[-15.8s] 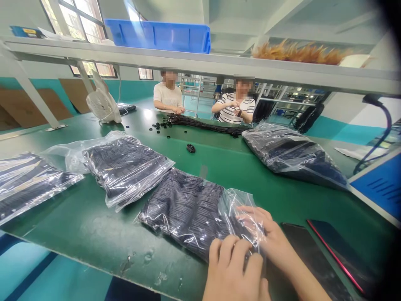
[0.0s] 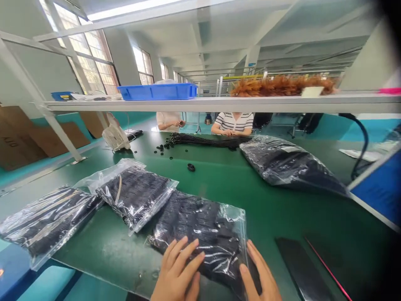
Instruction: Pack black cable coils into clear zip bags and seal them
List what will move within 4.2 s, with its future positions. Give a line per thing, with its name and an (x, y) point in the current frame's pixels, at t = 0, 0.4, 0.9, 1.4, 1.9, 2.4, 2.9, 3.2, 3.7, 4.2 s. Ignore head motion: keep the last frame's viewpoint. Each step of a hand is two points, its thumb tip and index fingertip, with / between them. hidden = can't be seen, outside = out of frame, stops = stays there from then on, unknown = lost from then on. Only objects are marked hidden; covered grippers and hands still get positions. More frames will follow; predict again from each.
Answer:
left hand: (188, 268)/(203, 253) (213, 276)/(224, 253) (220, 276)/(225, 256) (219, 271)/(225, 255) (223, 276)/(228, 253) (227, 273)/(231, 255) (219, 269)/(225, 261) (229, 286)/(228, 274) outside/(243, 296) (242, 298)/(243, 283)

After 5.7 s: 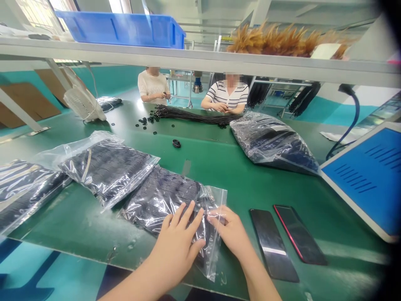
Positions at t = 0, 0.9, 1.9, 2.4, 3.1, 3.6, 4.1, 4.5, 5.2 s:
left hand: (199, 238)/(203, 213) (200, 243)/(207, 218) (206, 247)/(209, 217) (213, 253)/(214, 216) (209, 247)/(213, 217) (181, 218)/(180, 204) (181, 221)/(181, 204) (181, 220)/(184, 203) (183, 225)/(184, 202)
right hand: (208, 216)/(206, 217) (210, 212)/(210, 210) (207, 217)/(206, 206) unknown

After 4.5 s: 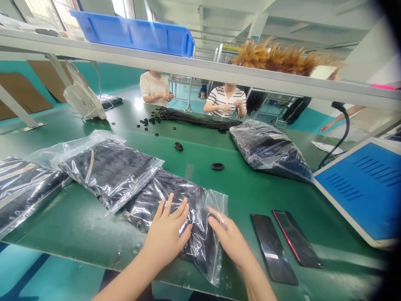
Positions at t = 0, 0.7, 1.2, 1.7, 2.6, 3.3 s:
left hand: (188, 224)/(190, 207) (190, 229)/(191, 206) (187, 261)/(193, 251) (192, 264)/(196, 259) (199, 266)/(199, 263) (200, 267)/(205, 255)

